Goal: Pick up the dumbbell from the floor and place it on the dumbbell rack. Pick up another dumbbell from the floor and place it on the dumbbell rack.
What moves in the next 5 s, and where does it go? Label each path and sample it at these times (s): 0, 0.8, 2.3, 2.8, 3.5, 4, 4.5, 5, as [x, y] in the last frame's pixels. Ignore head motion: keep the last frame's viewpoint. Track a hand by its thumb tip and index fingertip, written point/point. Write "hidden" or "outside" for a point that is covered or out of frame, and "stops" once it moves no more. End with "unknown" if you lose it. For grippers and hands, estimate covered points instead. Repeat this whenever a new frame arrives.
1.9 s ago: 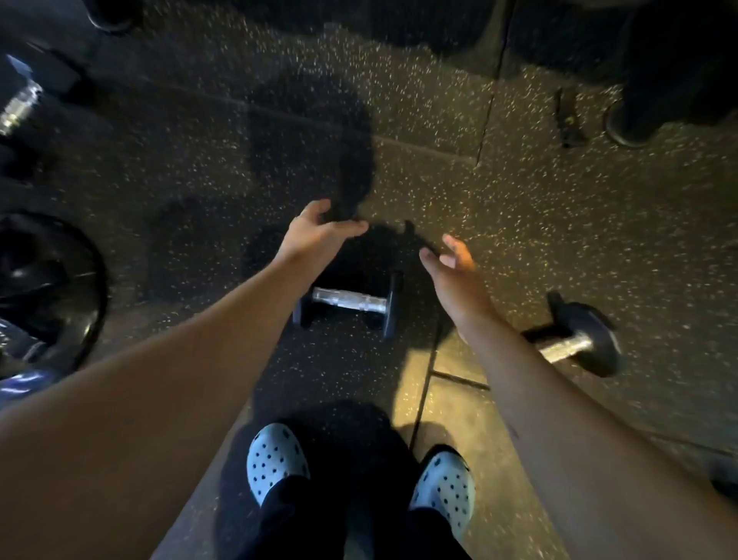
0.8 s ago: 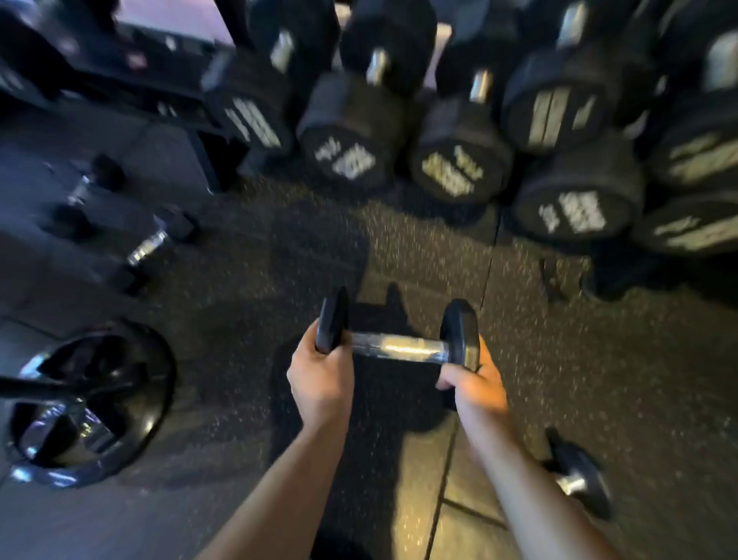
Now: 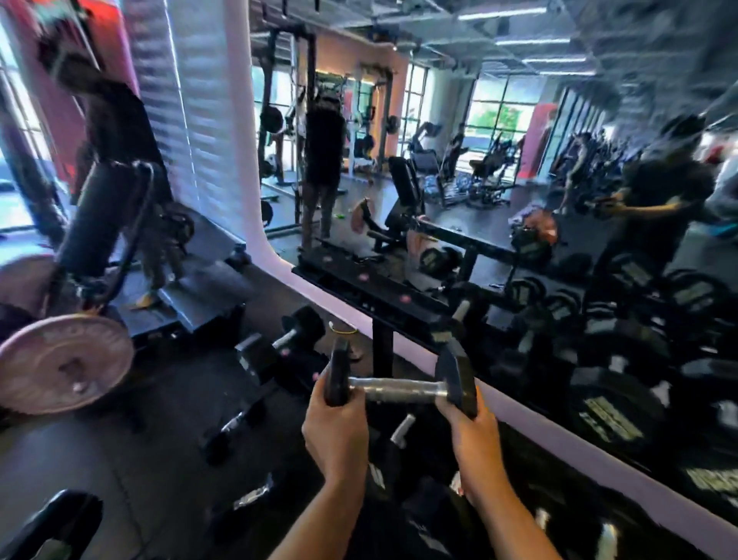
small black dumbbell with thin heads: [398, 390] [368, 251] [326, 234] [326, 226] [352, 218] hidden hidden hidden
left hand: [357, 382]/[341, 360] [344, 262]/[336, 257] [316, 249]/[308, 252] [323, 240]/[307, 243] [418, 237]/[420, 231] [583, 329]/[595, 320] outside unknown
right hand: [432, 391]/[445, 365] [384, 258]/[385, 248] [337, 241]/[335, 238] [344, 231]/[342, 228] [443, 238]/[444, 235] [620, 349]/[641, 353] outside unknown

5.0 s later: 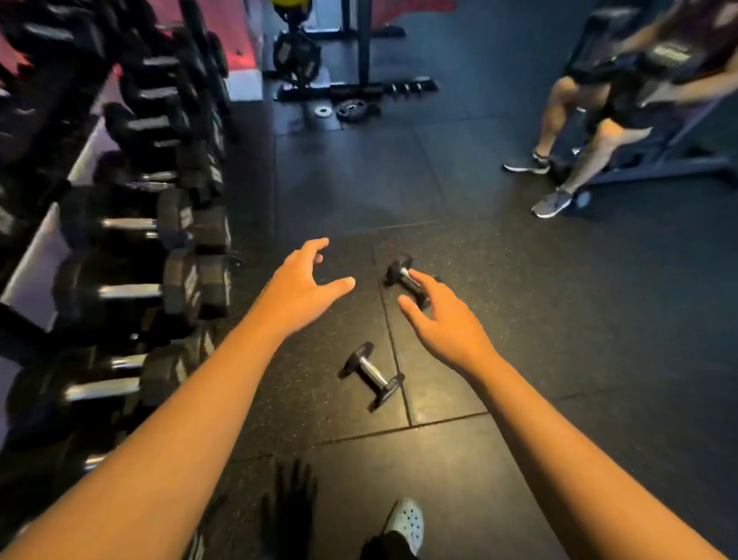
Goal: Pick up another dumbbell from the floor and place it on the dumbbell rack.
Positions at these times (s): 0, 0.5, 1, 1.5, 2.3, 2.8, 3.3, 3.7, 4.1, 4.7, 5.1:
small black dumbbell with thin heads: [374, 374] [374, 374] [374, 374] [377, 375] [367, 289] [243, 203] outside hidden hidden hidden hidden
left hand: [356, 275]/[332, 238] [370, 296]/[369, 266] [371, 333]/[368, 312] [370, 355]/[371, 341] [345, 280]/[338, 259] [185, 200]/[143, 168] outside unknown
right hand: [403, 296]/[412, 269] [409, 317]/[419, 308] [395, 357]/[405, 355] [393, 377]/[407, 373] [387, 290]/[398, 271] [275, 196]/[270, 143] outside unknown

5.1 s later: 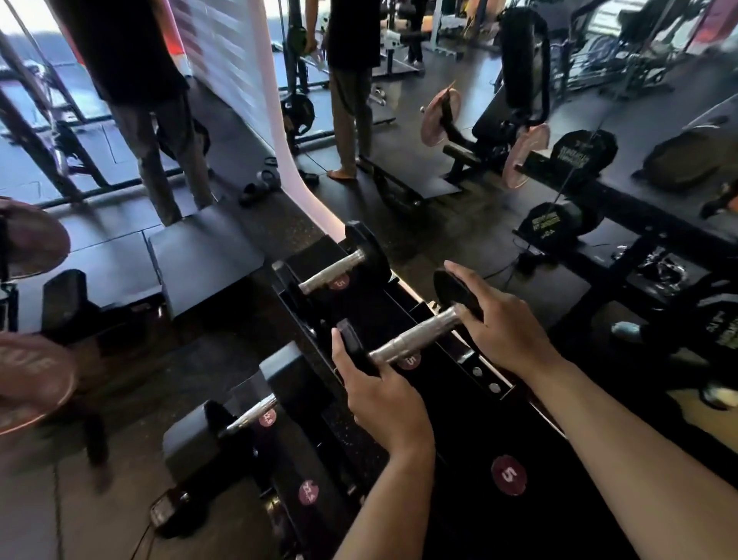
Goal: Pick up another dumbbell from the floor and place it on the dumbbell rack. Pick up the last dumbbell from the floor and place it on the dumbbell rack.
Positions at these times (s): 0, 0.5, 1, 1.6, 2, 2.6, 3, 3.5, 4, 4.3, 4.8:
left hand: [377, 354]/[334, 327] [373, 358]/[335, 336] [379, 360]/[338, 343] [419, 328]/[347, 314] outside unknown
right hand: [458, 308]/[449, 260] [436, 313]/[426, 274] [435, 321]/[430, 279] [474, 310]/[493, 258] outside unknown

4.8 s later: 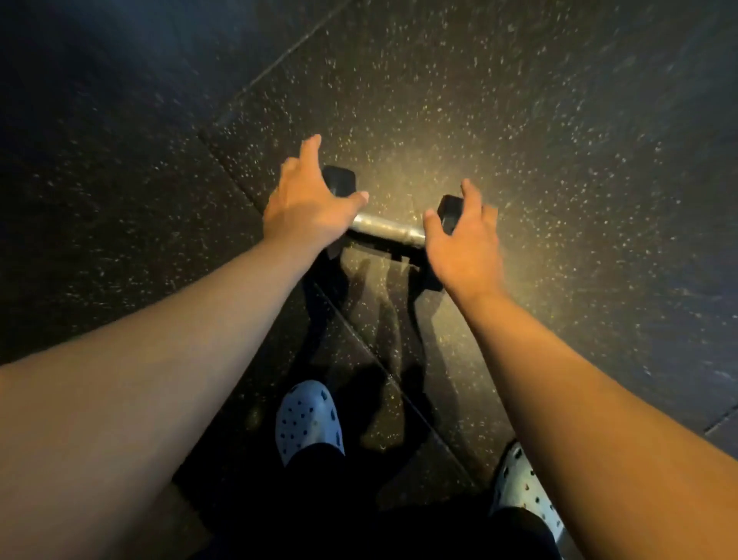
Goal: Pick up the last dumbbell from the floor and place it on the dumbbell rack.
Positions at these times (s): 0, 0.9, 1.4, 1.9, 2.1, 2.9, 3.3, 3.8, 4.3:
black dumbbell with thicker heads: [389, 230] [382, 208] hidden hidden hidden hidden hidden hidden hidden
left hand: [366, 188]/[314, 133] [301, 173]/[264, 153] unknown
right hand: [431, 207]/[469, 179] [458, 184]/[504, 143] unknown

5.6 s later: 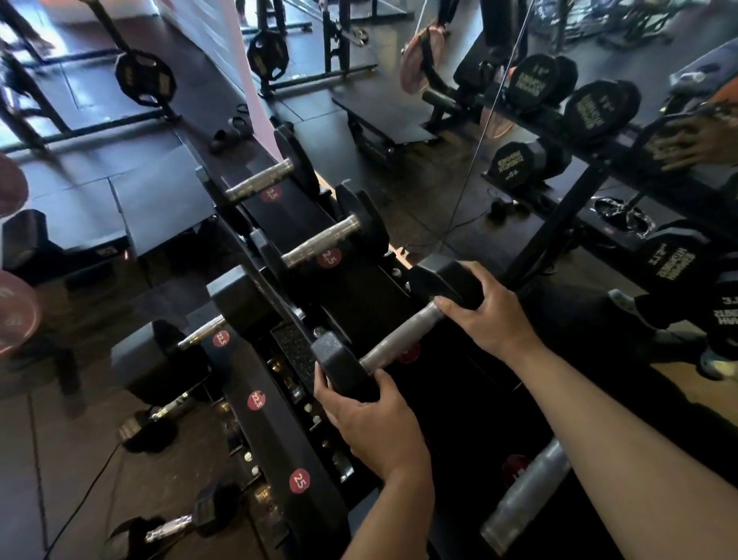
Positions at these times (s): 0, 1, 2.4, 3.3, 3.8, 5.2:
left hand: [381, 367]/[323, 359] [285, 323]/[186, 327] [175, 158]/[105, 173] [224, 190]/[196, 173] [222, 173]/[176, 195] [301, 240]/[239, 256]
right hand: [437, 299]/[446, 270] [438, 294]/[455, 235] [286, 136]/[300, 104] [281, 149]/[283, 135] [277, 137]/[295, 109] [346, 204]/[365, 181]

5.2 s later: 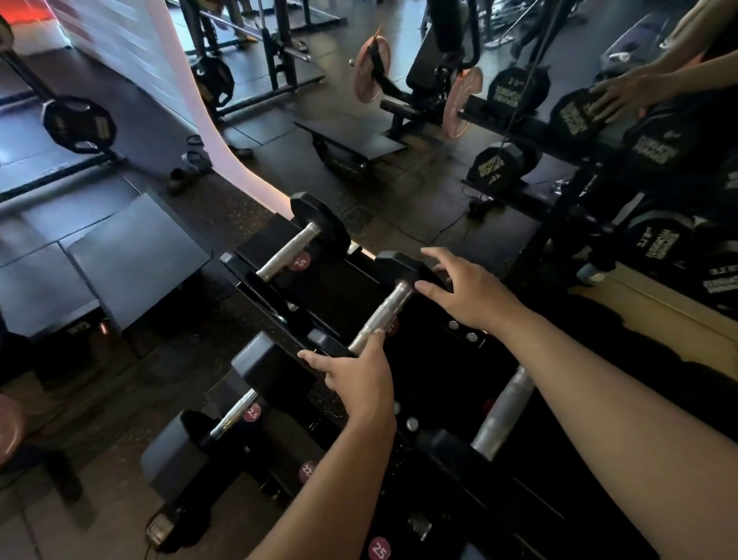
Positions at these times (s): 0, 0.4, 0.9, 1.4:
left hand: [378, 329]/[304, 354] [465, 396]/[376, 403] [476, 436]/[430, 413] [475, 442]/[430, 413]
right hand: [418, 282]/[423, 248] [517, 333]/[521, 296] [527, 360]/[527, 317] [527, 362]/[528, 317]

